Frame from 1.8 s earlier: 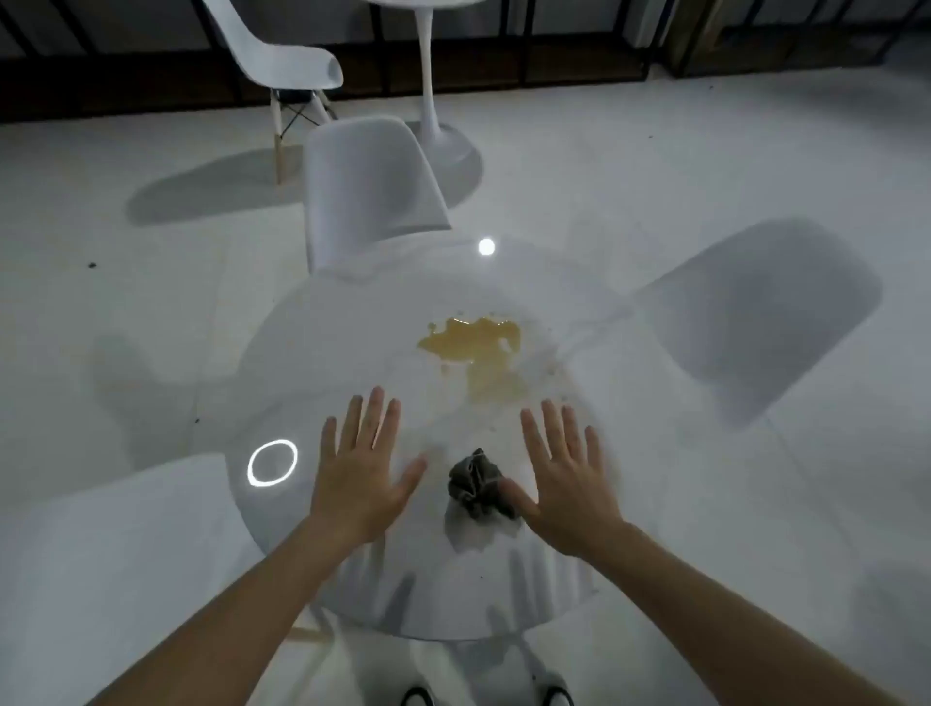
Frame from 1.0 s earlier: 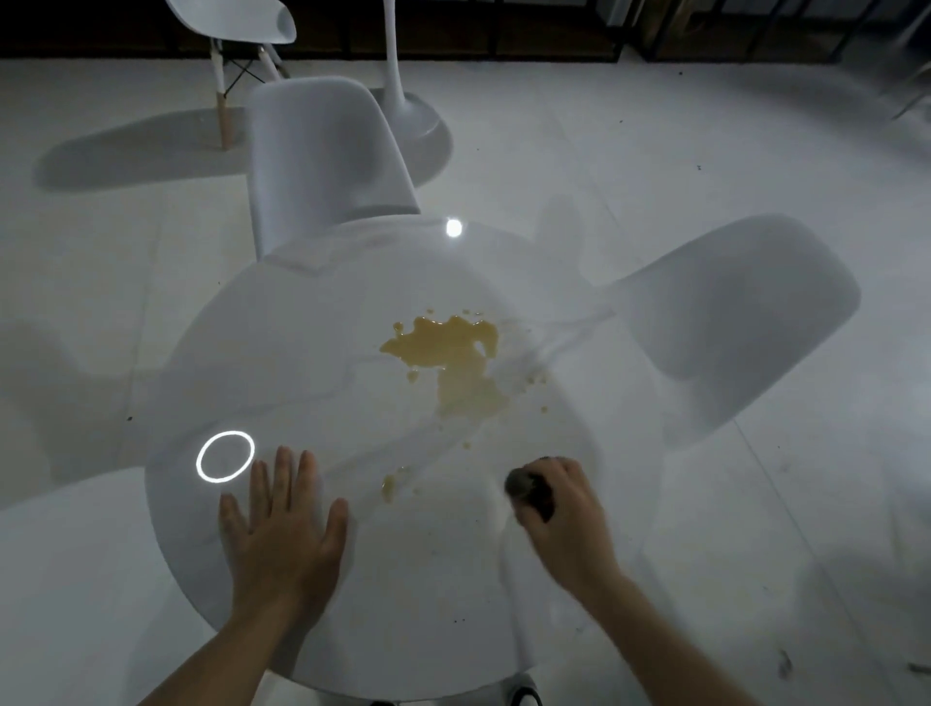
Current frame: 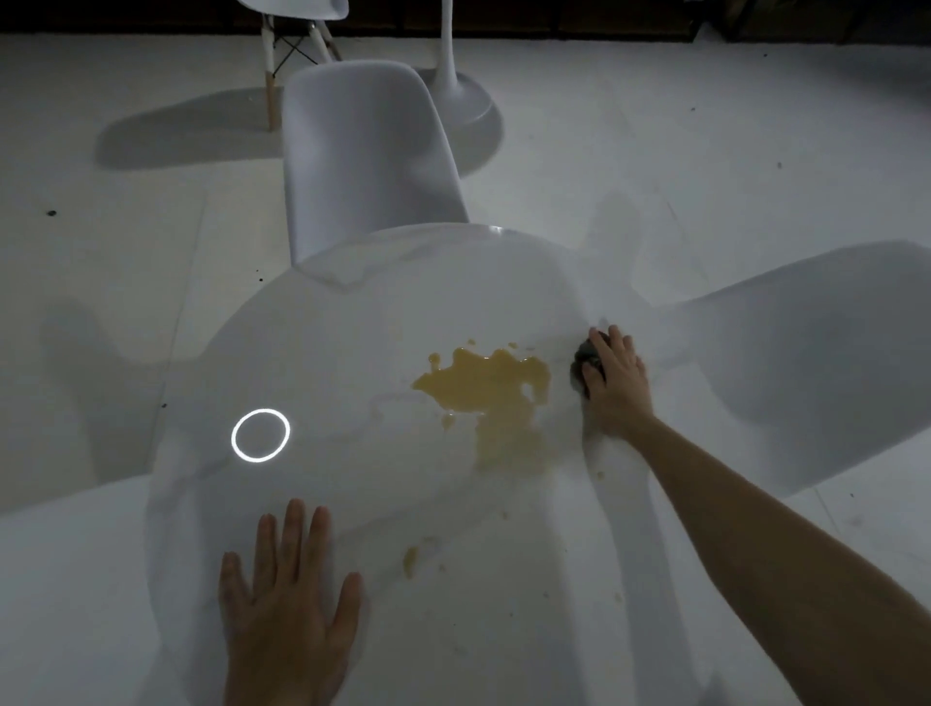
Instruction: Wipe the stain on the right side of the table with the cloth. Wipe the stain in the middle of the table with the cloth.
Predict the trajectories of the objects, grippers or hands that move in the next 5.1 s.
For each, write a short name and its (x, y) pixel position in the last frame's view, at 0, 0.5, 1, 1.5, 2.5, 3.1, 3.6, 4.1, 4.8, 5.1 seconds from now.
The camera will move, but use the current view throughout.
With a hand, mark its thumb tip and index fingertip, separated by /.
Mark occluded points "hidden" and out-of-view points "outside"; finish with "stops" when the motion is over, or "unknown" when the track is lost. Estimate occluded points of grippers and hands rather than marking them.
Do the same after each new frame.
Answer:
dark crumpled cloth: (588, 367) (531, 461) (520, 590) (628, 403) (622, 536) (528, 322) (509, 434) (506, 575) (527, 333) (491, 338)
right hand: (589, 364)/(594, 331) (537, 469)/(513, 431) (525, 596)/(497, 566) (631, 401)/(622, 382) (625, 533)/(612, 512) (537, 322)/(524, 308) (530, 436)/(499, 416) (526, 572)/(491, 553) (540, 325)/(520, 321) (517, 351)/(483, 329)

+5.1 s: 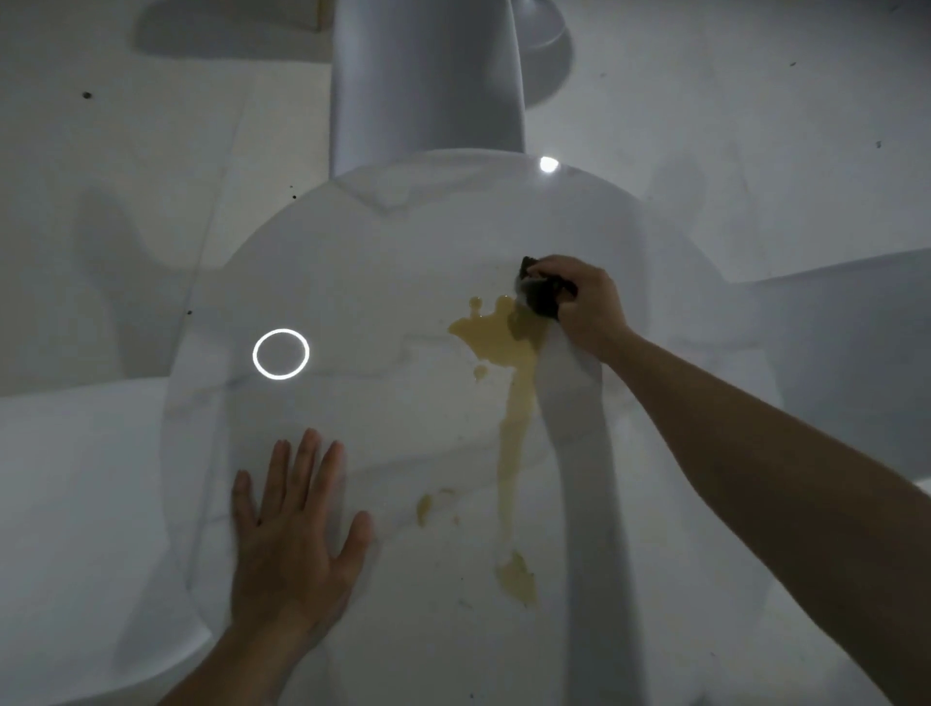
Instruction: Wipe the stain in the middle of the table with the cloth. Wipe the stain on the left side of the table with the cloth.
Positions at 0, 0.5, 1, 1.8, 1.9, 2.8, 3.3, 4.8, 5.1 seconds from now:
dark crumpled cloth: (543, 288) (520, 443) (504, 542) (508, 285) (504, 302) (492, 514) (529, 371) (472, 502) (430, 422)
right hand: (567, 307)/(534, 277) (543, 450)/(503, 430) (530, 546)/(488, 525) (532, 289)/(504, 268) (530, 306)/(499, 287) (520, 507)/(476, 507) (543, 367)/(512, 357) (499, 499)/(454, 499) (460, 418)/(414, 413)

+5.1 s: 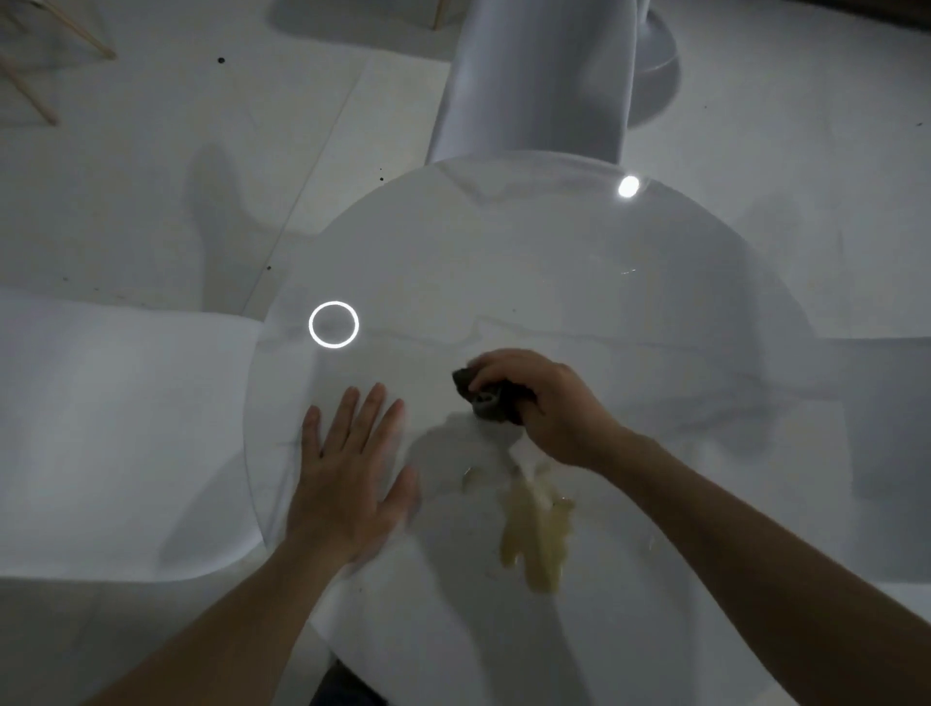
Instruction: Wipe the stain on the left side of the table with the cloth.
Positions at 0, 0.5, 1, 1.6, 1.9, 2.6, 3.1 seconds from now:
dark crumpled cloth: (493, 396) (469, 487) (529, 560) (564, 430) (546, 491) (515, 558) (474, 632)
right hand: (522, 398)/(480, 385) (501, 479)/(458, 487) (557, 546)/(515, 550) (572, 448)/(569, 422) (548, 472)/(555, 458) (496, 566)/(536, 519) (454, 639)/(491, 600)

